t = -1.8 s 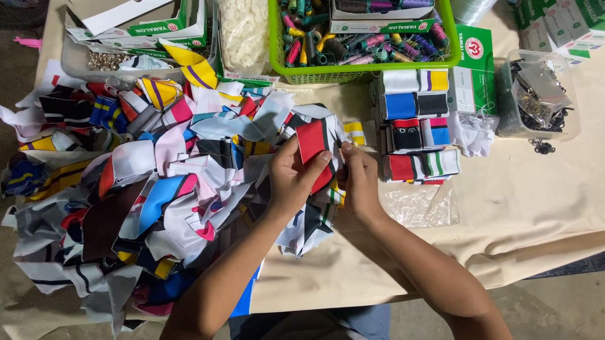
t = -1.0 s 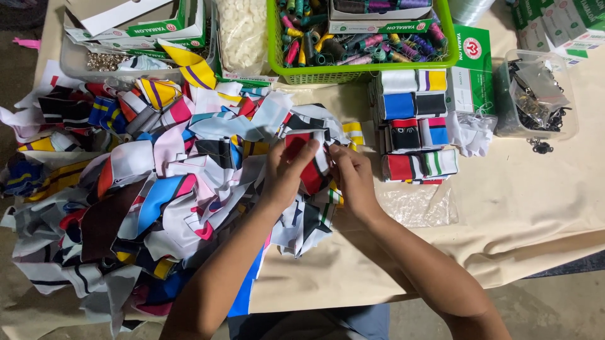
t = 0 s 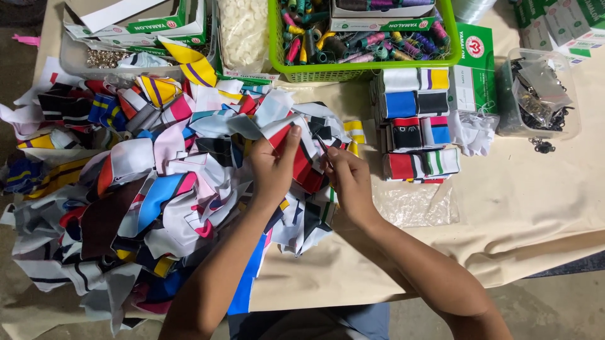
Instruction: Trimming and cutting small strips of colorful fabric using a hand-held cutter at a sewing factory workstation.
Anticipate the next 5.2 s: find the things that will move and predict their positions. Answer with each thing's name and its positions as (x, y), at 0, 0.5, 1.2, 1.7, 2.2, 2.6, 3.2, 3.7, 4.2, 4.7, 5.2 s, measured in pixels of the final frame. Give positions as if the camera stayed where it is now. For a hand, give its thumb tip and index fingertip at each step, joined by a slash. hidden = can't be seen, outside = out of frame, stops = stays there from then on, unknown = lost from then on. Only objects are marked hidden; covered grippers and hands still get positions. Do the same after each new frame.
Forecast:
red and white fabric strip with black stripe: (301, 156) (308, 155) (299, 156) (308, 155) (310, 157) stops
left hand: (301, 129)/(298, 128) (314, 141)/(309, 139) (298, 128)/(294, 127) (310, 142)/(308, 138) (317, 141)/(313, 135) (315, 144)/(311, 138) (318, 143)/(313, 138) (318, 144)/(314, 138) (313, 144)/(309, 137) (320, 141)/(320, 134) (317, 144)/(313, 140)
right hand: (330, 149)/(321, 170) (330, 147)/(322, 173) (334, 149)/(321, 172) (329, 150)/(319, 173) (334, 148)/(325, 175) (334, 152)/(328, 176) stops

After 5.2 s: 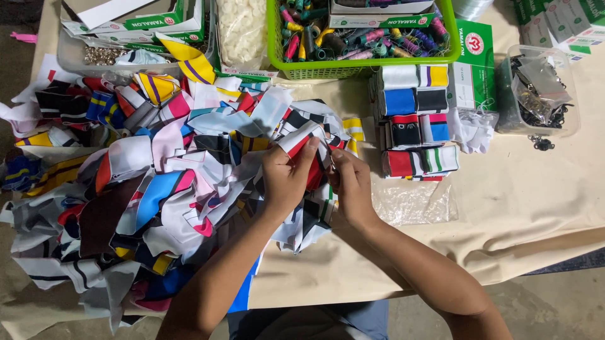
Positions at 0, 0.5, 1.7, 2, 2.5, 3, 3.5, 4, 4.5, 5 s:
red and white fabric strip with black stripe: (312, 155) (314, 157) (313, 155) (315, 156) (288, 152) (303, 154) (308, 151) (308, 154) stops
left hand: (316, 141)/(312, 138) (321, 146)/(317, 141) (317, 140)/(314, 141) (324, 142)/(322, 144) (286, 121)/(289, 124) (304, 133)/(303, 134) (323, 140)/(316, 140) (318, 137)/(308, 134) (318, 138)/(310, 133) (323, 137)/(313, 136)
right hand: (334, 150)/(331, 174) (339, 147)/(336, 173) (337, 147)/(334, 171) (340, 146)/(336, 170) (338, 140)/(324, 167) (331, 143)/(317, 167) (336, 146)/(325, 171) stops

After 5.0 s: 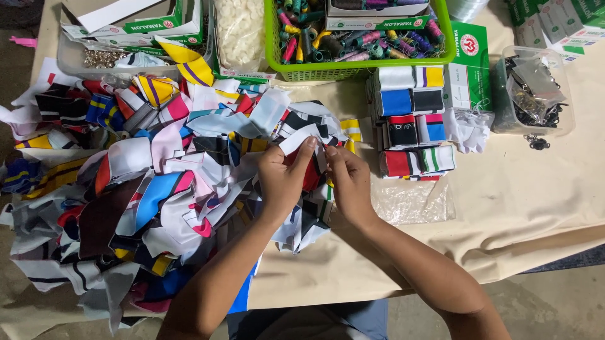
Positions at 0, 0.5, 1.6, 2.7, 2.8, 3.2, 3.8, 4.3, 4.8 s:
left hand: (321, 138)/(311, 138) (319, 138)/(311, 138) (318, 139)/(312, 139) (319, 138)/(311, 139) (319, 141)/(312, 141) (316, 140)/(311, 142) (308, 134)/(301, 134) (312, 137)/(307, 139) (324, 141)/(317, 140)

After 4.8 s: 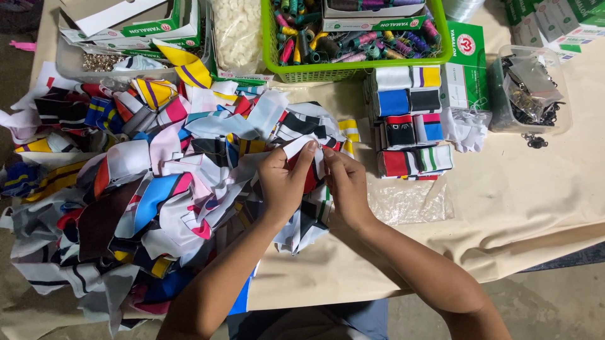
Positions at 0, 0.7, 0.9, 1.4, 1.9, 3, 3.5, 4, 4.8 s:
red and white fabric strip with black stripe: (308, 161) (294, 157) (283, 153) (301, 157) (304, 159) (306, 160) stops
black thread snips: (323, 156) (349, 156) (367, 149) (320, 154) (321, 158) (322, 158) (323, 159) stops
left hand: (321, 142)/(314, 141) (286, 130)/(286, 131) (279, 124)/(276, 123) (303, 135)/(299, 137) (308, 138)/(304, 139) (311, 139)/(306, 143) (318, 142)/(313, 145) stops
right hand: (325, 148)/(324, 176) (364, 138)/(344, 154) (385, 127)/(364, 146) (326, 146)/(315, 171) (326, 151)/(317, 175) (325, 151)/(317, 176) (327, 150)/(325, 178) (329, 153)/(324, 176) (332, 152)/(325, 174)

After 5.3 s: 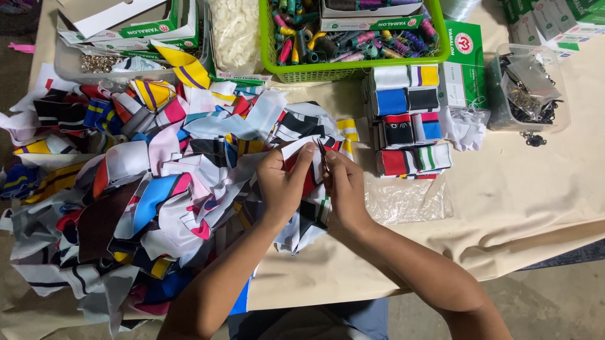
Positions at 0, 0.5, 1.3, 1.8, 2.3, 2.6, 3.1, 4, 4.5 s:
red and white fabric strip with black stripe: (307, 161) (309, 164) (309, 166) (294, 157) (298, 159) (295, 157) (295, 161) (300, 183) (302, 223)
black thread snips: (324, 158) (325, 158) (341, 144) (414, 109) (512, 73) (466, 90) (379, 145) (454, 175) (454, 175)
left hand: (317, 145)/(312, 147) (321, 147)/(315, 147) (320, 148)/(321, 150) (286, 129)/(292, 138) (296, 131)/(301, 136) (295, 131)/(299, 126) (302, 135)/(300, 136) (315, 173)/(329, 146) (312, 265)/(331, 249)
right hand: (329, 153)/(323, 175) (330, 150)/(328, 175) (323, 142)/(321, 155) (391, 101)/(389, 120) (485, 90)/(522, 74) (463, 99)/(465, 101) (373, 158)/(380, 142) (303, 186)/(300, 190) (343, 177)/(357, 150)

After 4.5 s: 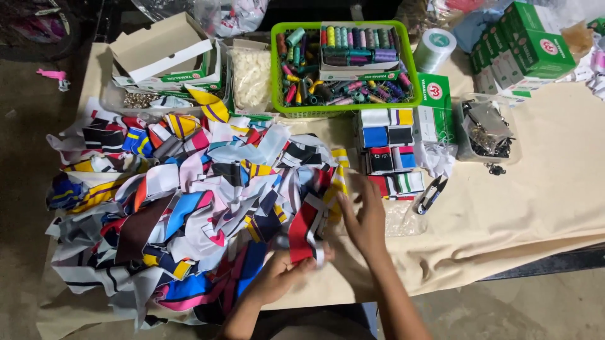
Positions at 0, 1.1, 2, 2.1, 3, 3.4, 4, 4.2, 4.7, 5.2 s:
red and white fabric strip with black stripe: (306, 229) (320, 246) (302, 217) (306, 213) (308, 198) (304, 199) (307, 202) (308, 201) (310, 198) (308, 204)
left hand: (314, 263)/(329, 252) (326, 310)/(328, 317) (293, 190)/(308, 205) (283, 189)/(294, 228) (305, 176)/(305, 177) (300, 174)/(301, 183) (306, 175)/(303, 188) (307, 177)/(304, 187) (314, 182)/(314, 178) (298, 175)/(304, 174)
right hand: (339, 194)/(351, 173) (342, 188)/(340, 198) (302, 208)/(299, 205) (306, 198)/(303, 192) (316, 182)/(314, 173) (313, 178)/(317, 189) (315, 178)/(316, 184) (314, 181)/(314, 182) (318, 178)/(319, 179) (326, 179)/(316, 176)

